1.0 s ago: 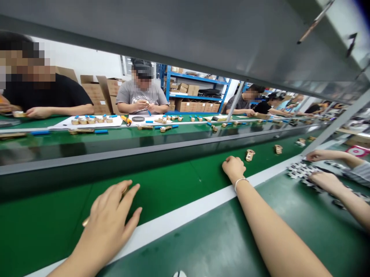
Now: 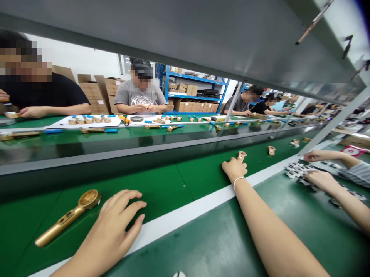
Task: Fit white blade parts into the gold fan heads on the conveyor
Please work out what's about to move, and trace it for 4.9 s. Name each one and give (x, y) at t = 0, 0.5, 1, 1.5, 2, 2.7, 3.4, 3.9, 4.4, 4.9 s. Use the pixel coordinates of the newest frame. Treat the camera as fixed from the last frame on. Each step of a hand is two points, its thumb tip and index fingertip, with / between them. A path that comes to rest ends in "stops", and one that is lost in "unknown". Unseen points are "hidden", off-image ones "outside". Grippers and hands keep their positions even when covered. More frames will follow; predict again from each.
gold handheld fan body: (242, 156) (230, 162) (107, 215) (98, 207) (116, 205) (134, 211) (138, 208) (138, 207) (118, 192) (78, 213)
gold handheld fan body: (271, 151) (271, 151) (271, 151) (271, 151) (271, 151) (271, 151) (271, 151) (271, 151) (271, 151) (238, 161)
white fan blade: hidden hidden outside outside (147, 219) (148, 213) (151, 213) (149, 206) hidden hidden
left hand: (138, 217)/(144, 206) (140, 220)/(146, 210) (140, 200)/(146, 211) (127, 199)/(128, 198) (139, 207)/(139, 211) (141, 219)/(138, 224) (135, 219)/(138, 217) (143, 218)/(142, 218) (119, 201)/(111, 207) (134, 205)/(133, 189)
right hand: (227, 162)/(232, 161) (214, 163)/(217, 162) (143, 228)/(131, 235) outside (160, 213)/(155, 212) (160, 205)/(157, 194) (158, 201)/(157, 192) (154, 197)/(155, 192) (210, 162)/(209, 159) (224, 164)/(228, 163)

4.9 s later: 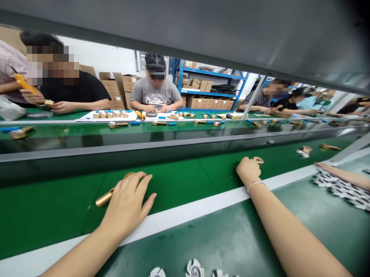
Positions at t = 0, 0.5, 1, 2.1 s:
gold handheld fan body: (257, 161) (143, 184) (116, 199) (153, 202)
white fan blade: (195, 270) (195, 270) outside (170, 204)
left hand: (152, 194)/(151, 179) (153, 182)/(163, 189) (142, 182)/(144, 187) (154, 213)/(159, 206)
right hand: (239, 163)/(244, 163) (170, 195)/(168, 198) (170, 271)/outside (172, 201)/(173, 198)

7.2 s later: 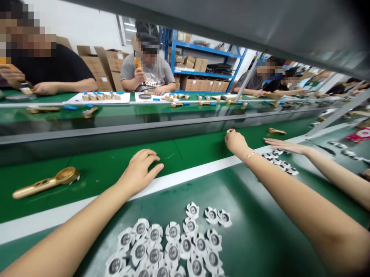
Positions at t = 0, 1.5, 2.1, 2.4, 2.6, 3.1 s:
gold handheld fan body: (230, 134) (146, 160) (158, 168) (157, 168) (157, 169) (160, 171)
white fan blade: (224, 218) (176, 162) (166, 173) (165, 173) (165, 173) (171, 175)
left hand: (163, 165)/(161, 162) (156, 165)/(153, 161) (160, 175)/(165, 167) (160, 175)/(164, 165) (160, 176)/(167, 166) (160, 175)/(164, 162)
right hand: (223, 139)/(225, 138) (171, 164)/(170, 158) (163, 178)/(162, 164) (163, 178)/(164, 159) (164, 178)/(164, 160) (169, 180)/(167, 155)

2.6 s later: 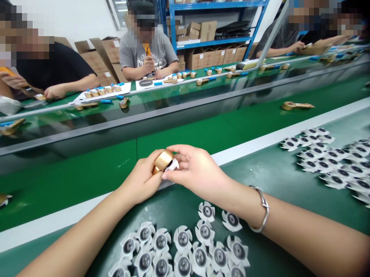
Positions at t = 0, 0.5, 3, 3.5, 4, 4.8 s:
gold handheld fan body: (162, 162) (167, 163) (108, 165) stops
gold handheld fan body: (297, 105) (297, 105) (280, 116) hidden hidden (102, 167)
white fan blade: (172, 165) (180, 166) (126, 163) stops
white fan blade: hidden hidden hidden hidden (177, 206) (176, 217)
right hand: (165, 176)/(163, 153) (171, 177)/(166, 146) (245, 117)/(253, 113) unknown

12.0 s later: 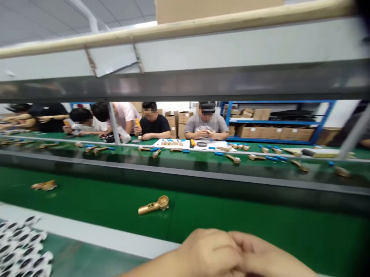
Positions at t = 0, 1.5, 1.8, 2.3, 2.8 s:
left hand: (237, 272)/(234, 271) (225, 253)/(229, 247) (224, 249)/(231, 248) stops
right hand: (230, 252)/(226, 248) (287, 202)/(289, 205) (281, 211)/(287, 219) (308, 230)/(347, 268) (327, 254)/(347, 255)

